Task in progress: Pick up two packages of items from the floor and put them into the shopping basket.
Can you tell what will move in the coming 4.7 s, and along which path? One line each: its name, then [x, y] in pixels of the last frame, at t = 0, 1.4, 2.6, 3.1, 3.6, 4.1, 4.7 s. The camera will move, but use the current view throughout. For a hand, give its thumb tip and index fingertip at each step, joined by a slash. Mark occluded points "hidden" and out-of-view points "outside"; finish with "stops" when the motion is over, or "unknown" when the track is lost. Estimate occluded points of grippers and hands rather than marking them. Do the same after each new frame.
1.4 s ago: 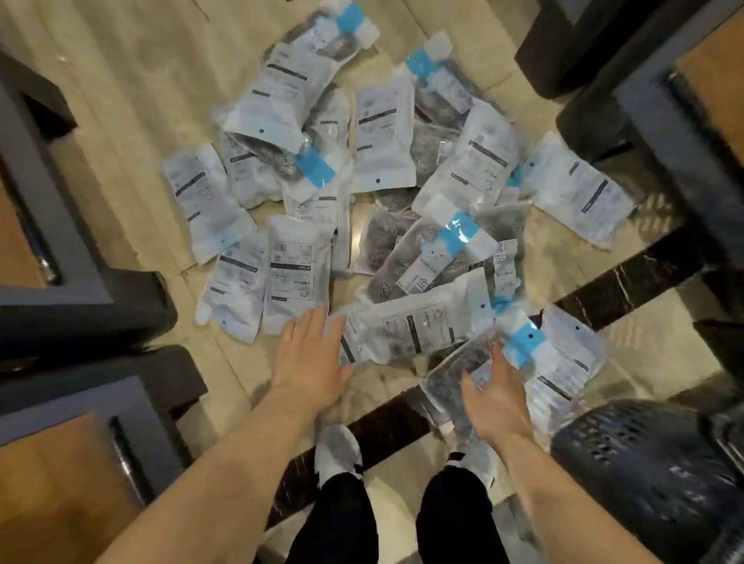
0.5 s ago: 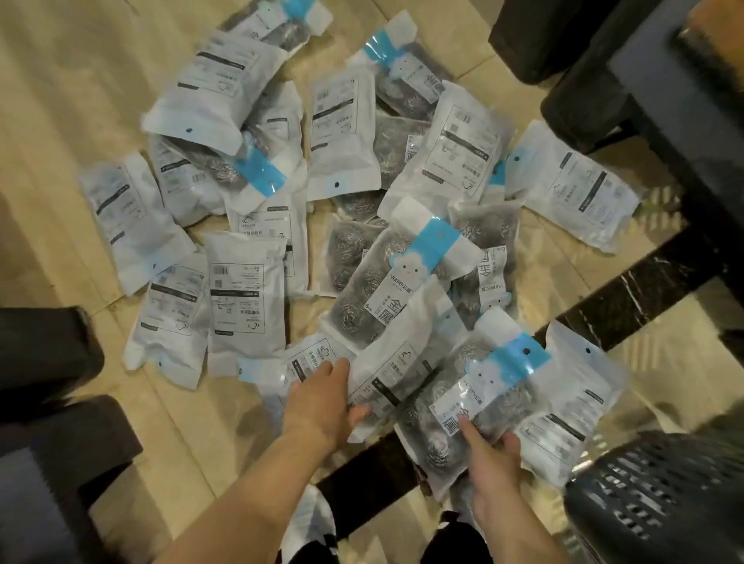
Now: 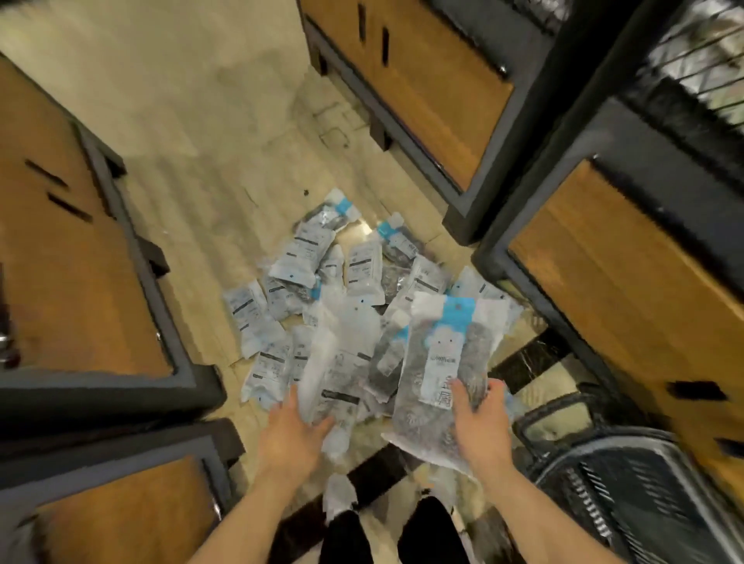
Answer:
white scourer package: [341, 361] outside [540, 488] [552, 495] [545, 497] stops
clear scourer package with blue label: [445, 378] hidden [594, 560] outside outside stops
left hand: [334, 411]/[298, 395] outside [548, 516]/[536, 492] [569, 527]/[554, 498] outside/[733, 509] [669, 558]/[632, 418] [156, 350]/[138, 289]

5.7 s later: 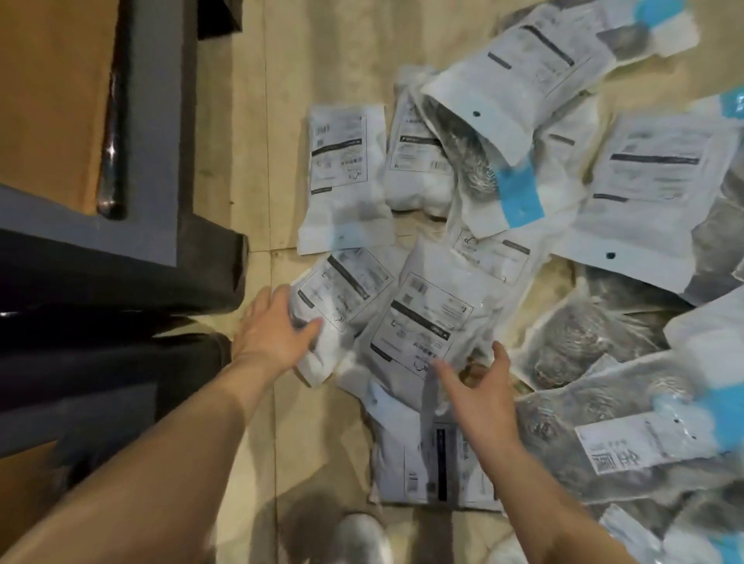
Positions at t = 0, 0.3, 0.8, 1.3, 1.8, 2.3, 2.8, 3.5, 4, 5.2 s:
white scourer package: [339, 305] [343, 311] [174, 424] hidden hidden hidden hidden hidden outside hidden
white scourer package: [421, 326] [421, 330] [541, 492] hidden hidden hidden hidden outside outside hidden
left hand: [322, 319]/[287, 284] [343, 320]/[302, 297] [190, 446]/[153, 404] unknown
right hand: [434, 358]/[494, 334] [420, 345]/[478, 332] [631, 492]/[687, 395] unknown

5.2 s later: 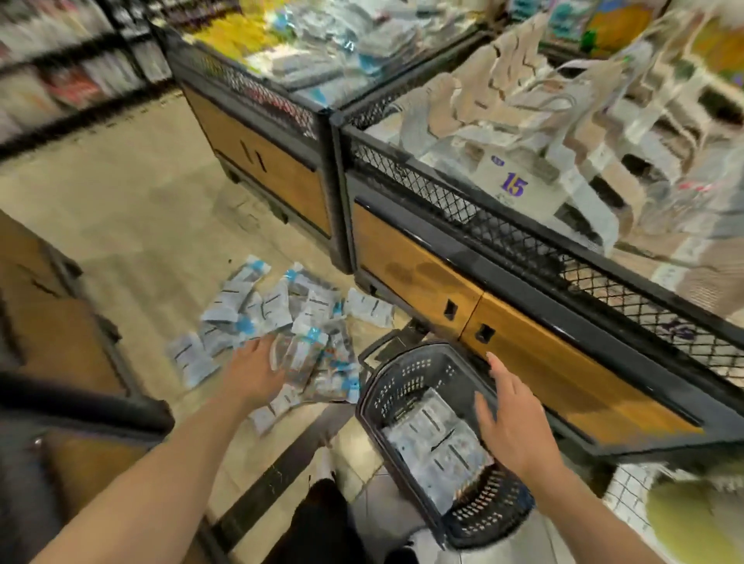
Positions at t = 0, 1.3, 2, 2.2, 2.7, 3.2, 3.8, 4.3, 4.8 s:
white scourer package: [274, 409] [274, 409] [273, 404] [278, 407] [245, 387] [156, 266] [163, 217] [251, 273] [353, 360]
clear scourer package with blue label: [302, 355] [302, 355] [307, 352] [307, 352] [284, 339] [248, 240] [256, 243] [312, 420] outside
left hand: [289, 365]/[272, 333] [172, 340]/[161, 329] [266, 399]/[256, 390] [269, 402]/[262, 391] [241, 380]/[236, 380] [154, 263]/[139, 270] [147, 218]/[152, 214] [234, 270]/[245, 264] [349, 362]/[357, 348]
right hand: [475, 391]/[490, 348] [263, 312]/[271, 291] [293, 362]/[320, 355] [294, 361]/[320, 356] [277, 335]/[302, 323] [234, 234]/[266, 208] [233, 235]/[282, 215] [294, 408]/[357, 431] [423, 563]/outside

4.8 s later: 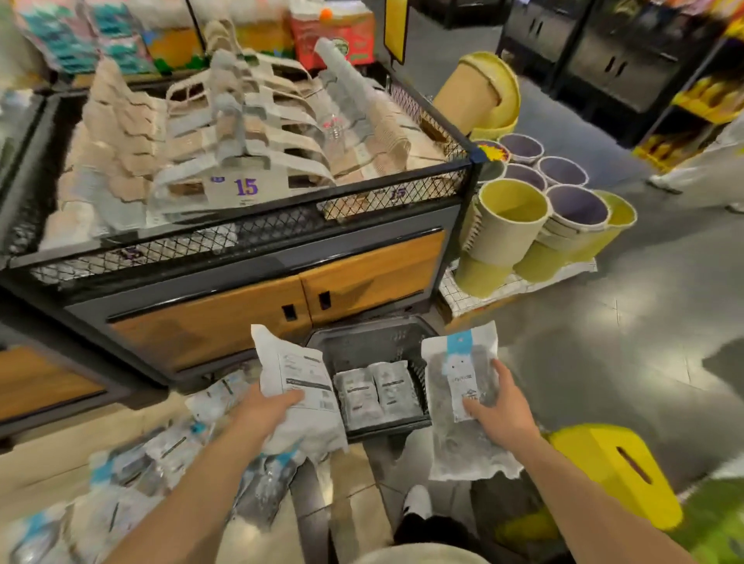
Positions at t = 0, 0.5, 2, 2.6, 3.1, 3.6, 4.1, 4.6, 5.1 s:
white scourer package: [299, 393] [353, 379] [352, 393] stops
clear scourer package with blue label: [467, 401] [441, 370] [389, 378] stops
white scourer package: [177, 455] [177, 455] [177, 455] [177, 455] [177, 455] [180, 454] [180, 455] [182, 462] [110, 506]
clear scourer package with blue label: [231, 447] [231, 447] [231, 447] [231, 447] [231, 447] [232, 448] [235, 456] [233, 468] [186, 442]
left hand: [304, 390]/[293, 382] [359, 372]/[349, 376] [333, 390]/[326, 381] [224, 458]/[205, 457] [155, 516]/[136, 522] [185, 470]/[171, 481] [177, 476]/[172, 476] [179, 483]/[177, 487] [108, 513]/[107, 508]
right hand: [466, 399]/[495, 358] [439, 358]/[455, 334] [385, 368]/[388, 348] [275, 395]/[278, 382] [206, 436]/[207, 415] [237, 458]/[240, 424] [235, 465]/[245, 446] [224, 480]/[241, 456] [178, 445]/[194, 436]

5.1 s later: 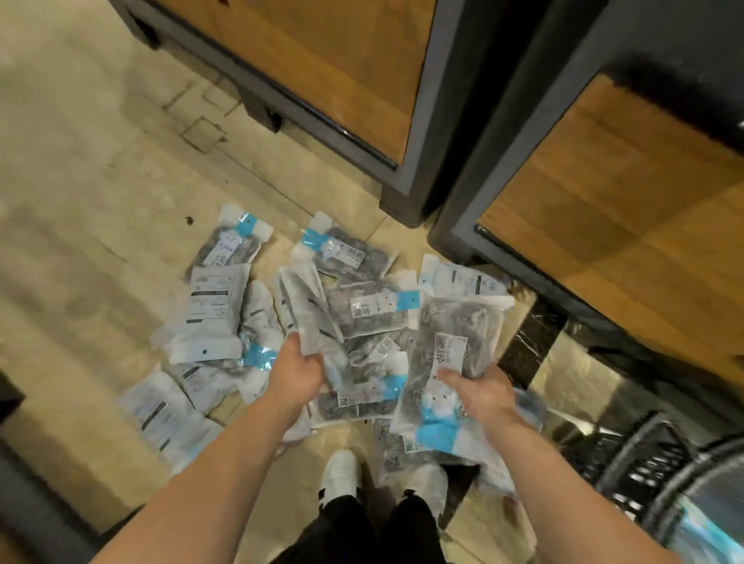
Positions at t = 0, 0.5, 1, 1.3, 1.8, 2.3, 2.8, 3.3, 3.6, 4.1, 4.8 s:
white scourer package: [314, 326] outside hidden outside outside [670, 543] stops
clear scourer package with blue label: [448, 370] outside hidden hidden outside outside outside outside stops
clear scourer package with blue label: [409, 448] [409, 448] [409, 448] [409, 448] [409, 448] [409, 448] [409, 448] [409, 448] [409, 448] [409, 448] [423, 437]

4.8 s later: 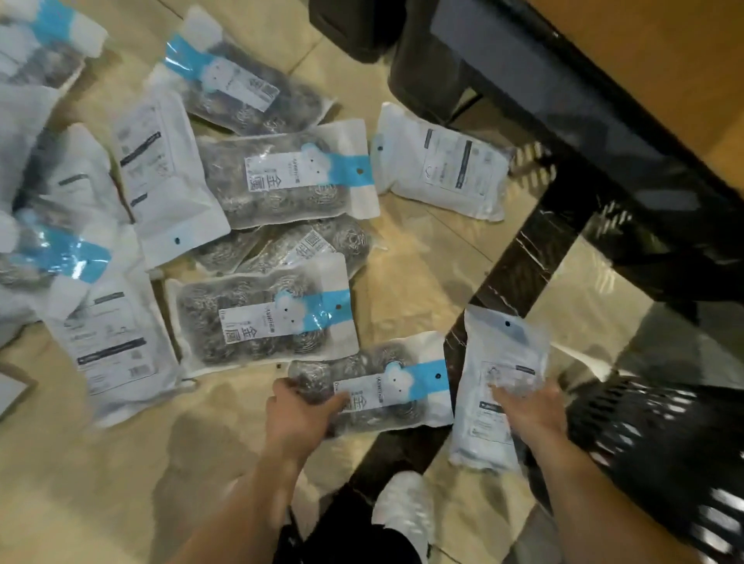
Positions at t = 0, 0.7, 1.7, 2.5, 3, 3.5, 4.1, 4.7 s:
clear scourer package with blue label: [370, 387] [313, 448] hidden hidden hidden outside stops
white scourer package: [500, 390] [462, 398] hidden hidden hidden outside outside outside
left hand: [352, 392]/[302, 390] [314, 493]/[299, 495] unknown
right hand: [488, 387]/[529, 384] [444, 393]/[538, 352] unknown

